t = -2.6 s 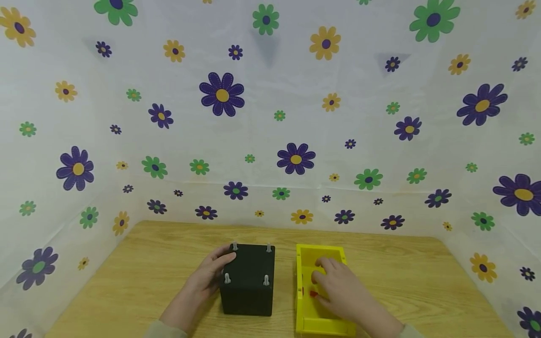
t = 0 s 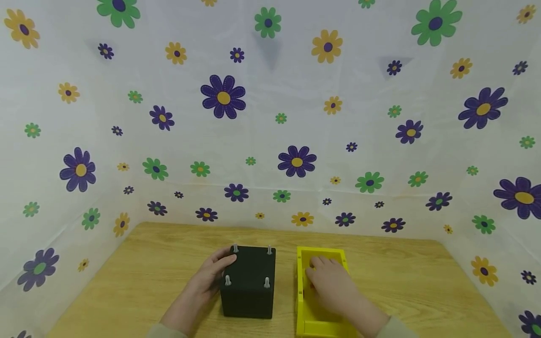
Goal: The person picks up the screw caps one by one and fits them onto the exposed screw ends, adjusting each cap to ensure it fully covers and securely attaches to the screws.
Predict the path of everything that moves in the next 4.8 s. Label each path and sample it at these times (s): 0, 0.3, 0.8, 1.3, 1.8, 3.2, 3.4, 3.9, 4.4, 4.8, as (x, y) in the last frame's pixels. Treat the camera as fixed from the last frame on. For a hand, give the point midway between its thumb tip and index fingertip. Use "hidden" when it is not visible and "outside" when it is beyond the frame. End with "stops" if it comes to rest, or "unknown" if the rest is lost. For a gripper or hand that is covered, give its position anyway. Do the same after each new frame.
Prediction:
small red screw cap: hidden hidden (311, 268) (309, 260) (304, 255) (290, 249) (289, 249) (282, 245) (279, 245) (277, 246)
right hand: (300, 275) (300, 270) (300, 261) (298, 255) (295, 249) (281, 244) (279, 243) (274, 240) (271, 240) (269, 240)

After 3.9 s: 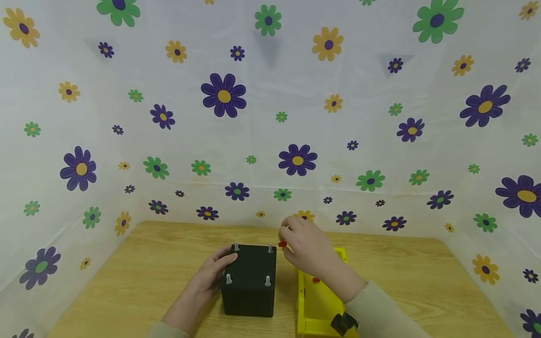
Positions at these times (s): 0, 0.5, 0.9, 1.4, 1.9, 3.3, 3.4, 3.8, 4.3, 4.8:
small red screw cap: (282, 244) (280, 244) (278, 245) (277, 245) (275, 245) (270, 247) stops
right hand: (275, 239) (272, 239) (270, 239) (269, 239) (267, 238) (261, 239) (262, 239) stops

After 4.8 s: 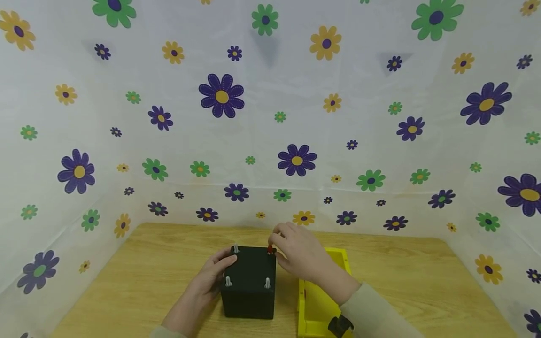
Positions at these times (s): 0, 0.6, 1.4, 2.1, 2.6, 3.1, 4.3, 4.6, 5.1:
right hand: (264, 244) (271, 244) (282, 246) (293, 249) (299, 251) (302, 256) (304, 266) stops

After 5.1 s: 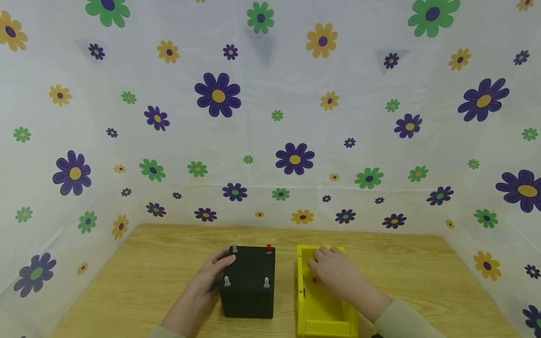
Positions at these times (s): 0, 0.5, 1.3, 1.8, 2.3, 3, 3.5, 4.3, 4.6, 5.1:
small red screw cap: (314, 280) (314, 280) hidden hidden hidden hidden hidden hidden (307, 273) (300, 272)
right hand: (304, 267) (304, 266) (301, 268) (302, 271) (301, 269) (302, 265) (301, 262) (297, 260) (296, 261) (291, 261)

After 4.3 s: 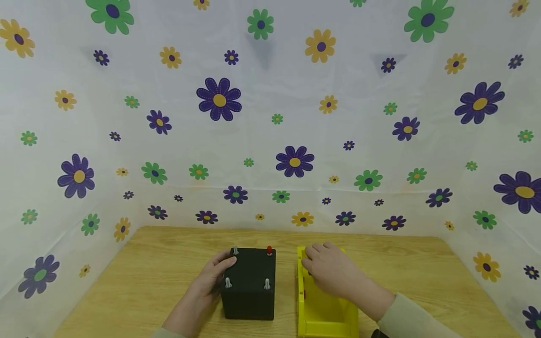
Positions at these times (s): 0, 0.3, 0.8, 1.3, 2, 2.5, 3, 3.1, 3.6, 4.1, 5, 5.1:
small red screw cap: hidden (307, 274) (301, 273) (296, 274) (287, 276) (280, 279) (275, 280) (274, 280) (271, 282) stops
right hand: (298, 261) (296, 263) (291, 262) (285, 263) (278, 264) (272, 268) (267, 268) (266, 268) (263, 268) (264, 269) (259, 270) (258, 270)

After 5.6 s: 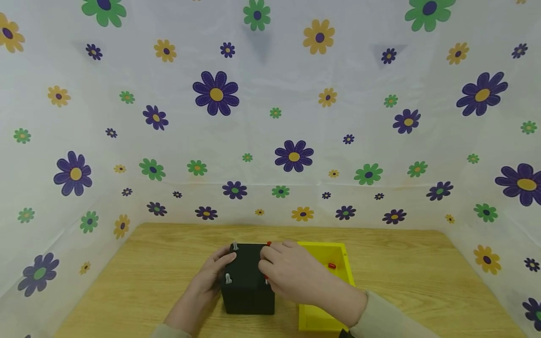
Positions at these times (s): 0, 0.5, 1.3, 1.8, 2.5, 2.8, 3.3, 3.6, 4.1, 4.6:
right hand: (257, 269) (257, 270) (263, 268) (263, 270) (264, 271) (266, 269) (272, 266) (275, 265) (279, 265) (284, 264)

